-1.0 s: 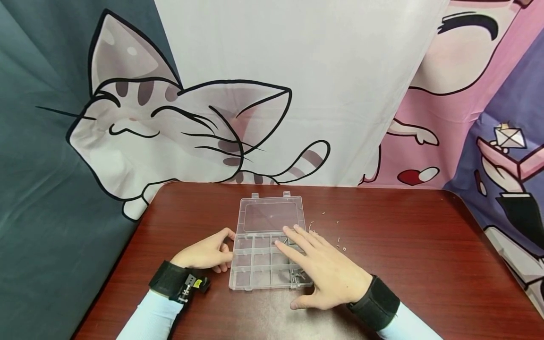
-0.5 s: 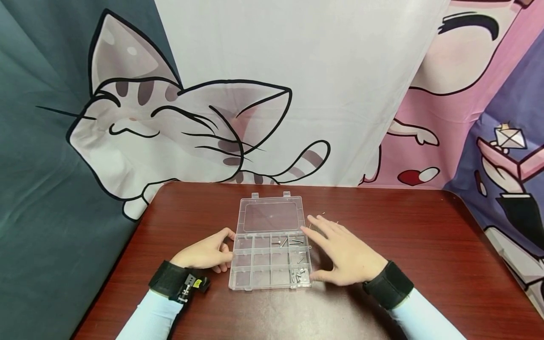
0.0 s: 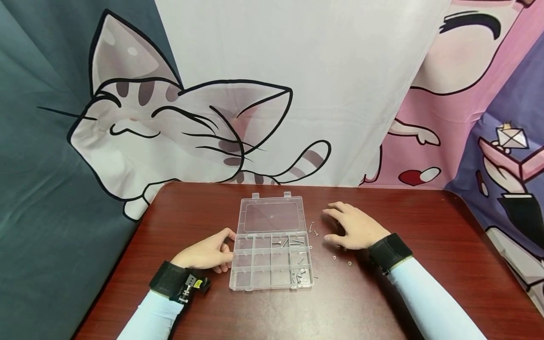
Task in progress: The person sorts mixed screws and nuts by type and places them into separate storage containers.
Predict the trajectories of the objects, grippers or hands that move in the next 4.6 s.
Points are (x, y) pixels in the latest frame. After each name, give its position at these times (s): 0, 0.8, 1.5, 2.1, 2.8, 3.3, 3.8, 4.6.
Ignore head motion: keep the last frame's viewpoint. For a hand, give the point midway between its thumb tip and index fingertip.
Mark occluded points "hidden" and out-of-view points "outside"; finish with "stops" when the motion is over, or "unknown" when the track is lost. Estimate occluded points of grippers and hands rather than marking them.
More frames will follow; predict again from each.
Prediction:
tiny silver screw: (337, 222) (336, 221) (324, 224) (287, 246) (278, 260) hidden hidden hidden
right hand: (318, 226) (330, 222) (323, 226) (286, 247) (269, 259) (270, 243) (300, 217) (318, 219)

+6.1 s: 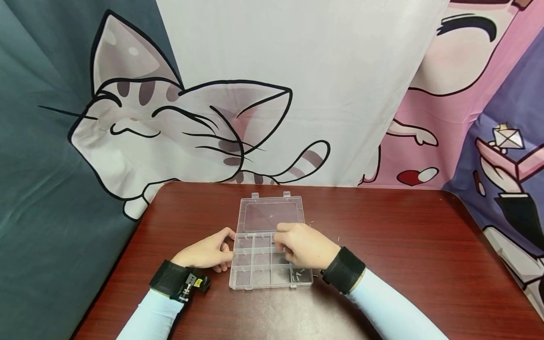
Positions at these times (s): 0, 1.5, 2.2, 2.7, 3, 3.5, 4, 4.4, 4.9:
small silver screw: hidden hidden (312, 222) (317, 223) (320, 223) (307, 231) (285, 245) (294, 243) hidden
right hand: (280, 249) (298, 223) (306, 225) (316, 227) (320, 228) (305, 231) (285, 246) (293, 242) (328, 232)

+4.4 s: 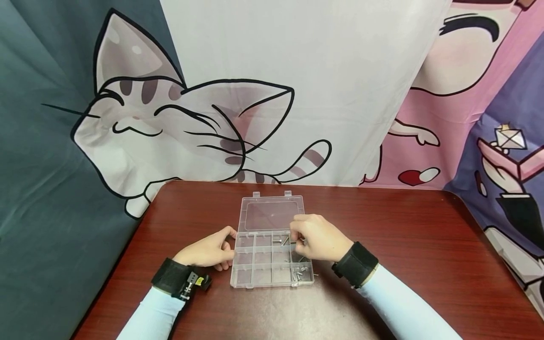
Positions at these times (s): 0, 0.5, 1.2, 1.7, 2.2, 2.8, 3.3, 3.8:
right hand: (294, 241) (329, 231) (332, 248) (331, 247) (321, 244) (288, 246) (276, 252) (279, 251)

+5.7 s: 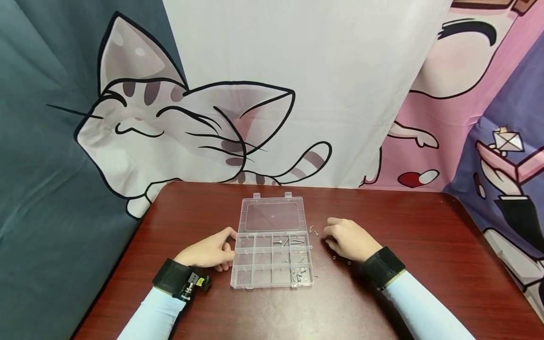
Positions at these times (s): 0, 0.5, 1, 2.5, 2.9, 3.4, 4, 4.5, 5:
right hand: (319, 241) (311, 239) (318, 242) (277, 255) (264, 258) (297, 226) (305, 232) (308, 236) (318, 237)

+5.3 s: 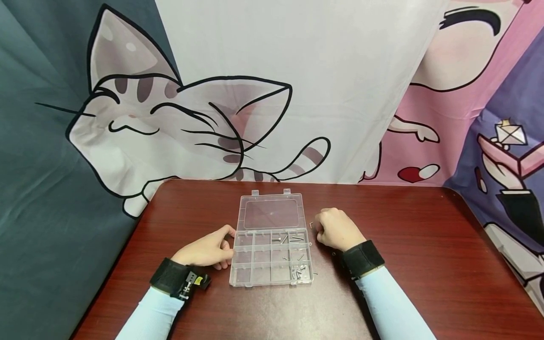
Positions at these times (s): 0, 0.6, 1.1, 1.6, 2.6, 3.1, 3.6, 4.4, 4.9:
small silver screw: (317, 231) (290, 242) (285, 247) hidden hidden hidden hidden hidden hidden
right hand: (315, 232) (286, 244) (279, 249) (274, 240) (333, 243) (333, 242) (330, 241) (330, 249) (330, 247)

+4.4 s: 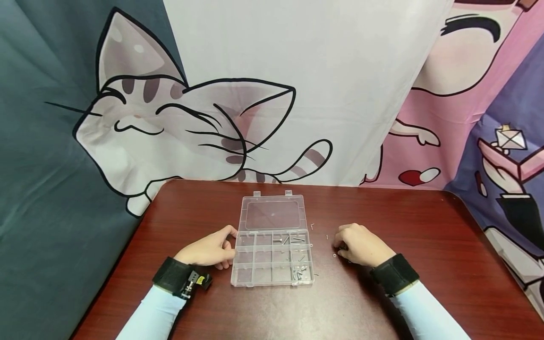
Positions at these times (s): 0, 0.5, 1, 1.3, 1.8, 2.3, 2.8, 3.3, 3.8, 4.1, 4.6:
small silver nut: (335, 254) (332, 248) (298, 244) (272, 247) (259, 250) hidden hidden hidden hidden hidden hidden
thin silver screw: (326, 236) (326, 236) (326, 236) (326, 236) (326, 236) (326, 236) (325, 235) (324, 234) (317, 234) (309, 232) (266, 246)
right hand: (331, 250) (331, 248) (297, 244) (271, 248) (254, 251) (258, 246) (316, 228) (321, 234) (315, 236) (307, 234) (264, 248)

